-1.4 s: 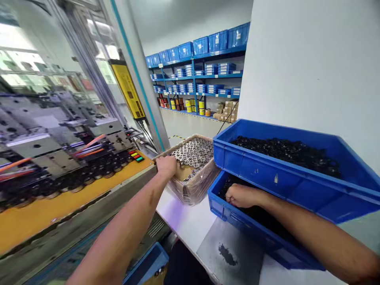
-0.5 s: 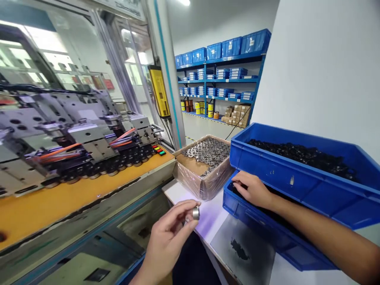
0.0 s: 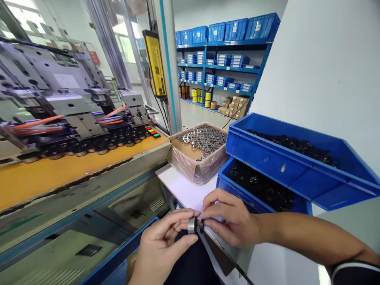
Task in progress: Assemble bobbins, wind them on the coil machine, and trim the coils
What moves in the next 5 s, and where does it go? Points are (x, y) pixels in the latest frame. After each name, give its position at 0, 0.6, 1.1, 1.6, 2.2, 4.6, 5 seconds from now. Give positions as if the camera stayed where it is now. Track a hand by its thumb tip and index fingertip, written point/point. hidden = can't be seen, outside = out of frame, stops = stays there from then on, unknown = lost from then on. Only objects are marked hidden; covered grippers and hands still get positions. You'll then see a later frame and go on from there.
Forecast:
silver metal stator core: (192, 226) (194, 228) (194, 227) (194, 227) (193, 228) (193, 216) (194, 215)
black plastic bobbin cap: (201, 226) (200, 228) (200, 228) (199, 228) (198, 229) hidden (189, 216)
left hand: (198, 234)/(196, 216) (205, 233)/(195, 215) (203, 237)/(196, 216) (203, 233)/(195, 215) (200, 236)/(194, 215) (196, 229)/(194, 211) (201, 223)/(197, 205)
right hand: (208, 222)/(201, 220) (207, 231)/(198, 221) (204, 234)/(199, 223) (203, 234)/(199, 222) (203, 231)/(198, 224) (284, 131)/(277, 141) (206, 210)/(200, 208)

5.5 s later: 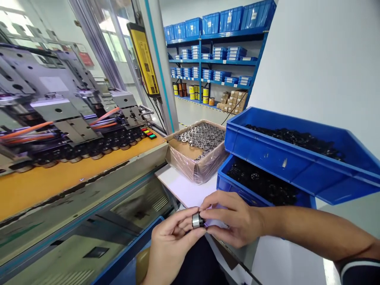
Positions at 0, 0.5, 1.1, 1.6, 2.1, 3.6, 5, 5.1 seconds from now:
silver metal stator core: (196, 221) (201, 226) (200, 225) (204, 222) (202, 233) hidden hidden hidden
left hand: (205, 229)/(200, 209) (208, 232)/(200, 213) (204, 233)/(198, 218) (200, 224)/(203, 216) (197, 235)/(206, 203) (187, 144)/(184, 140) (194, 239)/(189, 218) (200, 236)/(195, 216)
right hand: (210, 226)/(201, 219) (209, 234)/(203, 220) (211, 227)/(202, 223) (211, 225)/(203, 218) (211, 231)/(199, 226) (237, 189)/(237, 193) (200, 237)/(200, 240) (200, 237)/(200, 237)

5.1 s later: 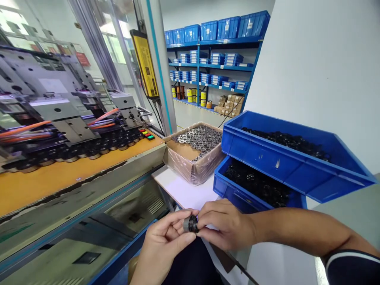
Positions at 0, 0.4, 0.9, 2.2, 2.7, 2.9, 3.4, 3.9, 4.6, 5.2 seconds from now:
silver metal stator core: (186, 225) (190, 226) (190, 231) (196, 232) (183, 232) (174, 227) (172, 221) (189, 223) (189, 228) (194, 229)
black plastic bobbin cap: (194, 224) (195, 224) (195, 232) (195, 227) (179, 230) (170, 229) hidden hidden hidden hidden
left hand: (198, 231)/(193, 213) (199, 233)/(191, 212) (202, 239)/(194, 218) (195, 232)/(197, 229) (193, 240)/(184, 221) (187, 235)/(181, 220) (179, 227)/(175, 214) (197, 228)/(190, 213) (197, 236)/(191, 215) (198, 232)/(193, 214)
right hand: (198, 231)/(198, 232) (199, 229)/(197, 231) (200, 231)/(194, 225) (202, 236)/(195, 228) unknown

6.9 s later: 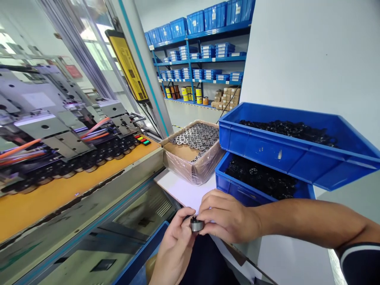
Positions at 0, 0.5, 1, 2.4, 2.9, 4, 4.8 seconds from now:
silver metal stator core: (197, 226) (55, 199) hidden hidden hidden hidden hidden
silver metal stator core: hidden hidden hidden (171, 224) (186, 233) (197, 238) (173, 248)
black plastic bobbin cap: (195, 220) (55, 194) hidden hidden hidden hidden hidden
black plastic bobbin cap: hidden hidden hidden hidden (199, 221) (202, 237) (169, 245)
left hand: (187, 224)/(193, 212) (77, 197)/(66, 202) (60, 180)/(50, 175) (174, 227)/(175, 211) (196, 240)/(189, 222) (207, 246)/(198, 225) (182, 250)/(168, 255)
right hand: (199, 231)/(200, 225) (225, 172)/(223, 167) (236, 181)/(237, 191) (239, 173)/(240, 175) (206, 223)/(202, 224) (204, 249)/(198, 233) (254, 128)/(254, 126)

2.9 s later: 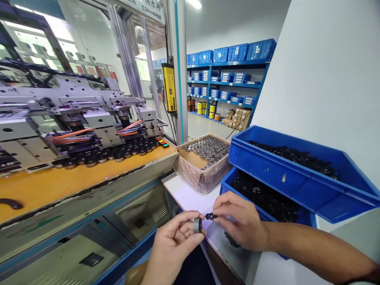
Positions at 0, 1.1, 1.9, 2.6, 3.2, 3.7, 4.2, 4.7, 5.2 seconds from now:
silver metal stator core: (197, 226) (204, 233) (186, 234) (177, 232) (194, 231) (204, 229) (204, 231) (211, 235) (208, 227)
black plastic bobbin cap: (210, 216) (209, 233) (183, 231) (173, 233) (191, 231) hidden hidden hidden hidden
black plastic bobbin cap: hidden hidden hidden hidden (211, 218) (210, 227) (209, 232) (210, 230) (206, 221)
left hand: (204, 234)/(201, 217) (211, 244)/(206, 223) (192, 239)/(183, 238) (188, 244)/(184, 224) (204, 239)/(200, 220) (213, 238)/(210, 217) (216, 238)/(206, 220) (213, 242)/(213, 229) (203, 222)/(203, 212)
right hand: (215, 219)/(212, 219) (211, 242)/(207, 227) (264, 150)/(263, 148) (275, 155)/(284, 159) (216, 211)/(209, 212) (219, 232)/(210, 223) (214, 237)/(210, 228) (218, 237)/(212, 230) (211, 231)/(209, 221)

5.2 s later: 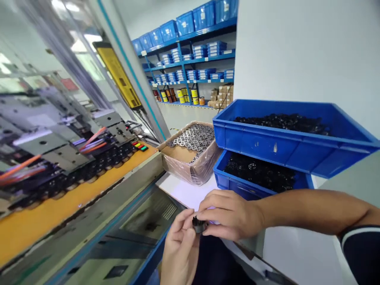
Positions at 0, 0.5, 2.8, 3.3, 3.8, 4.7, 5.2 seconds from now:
silver metal stator core: hidden hidden hidden hidden (126, 264) (152, 264) (176, 241)
left hand: (194, 224)/(193, 211) (197, 231)/(198, 220) (189, 159)/(191, 164) (190, 158)/(188, 159) (140, 265)/(123, 246) (161, 267)/(151, 261) (186, 244)/(177, 230)

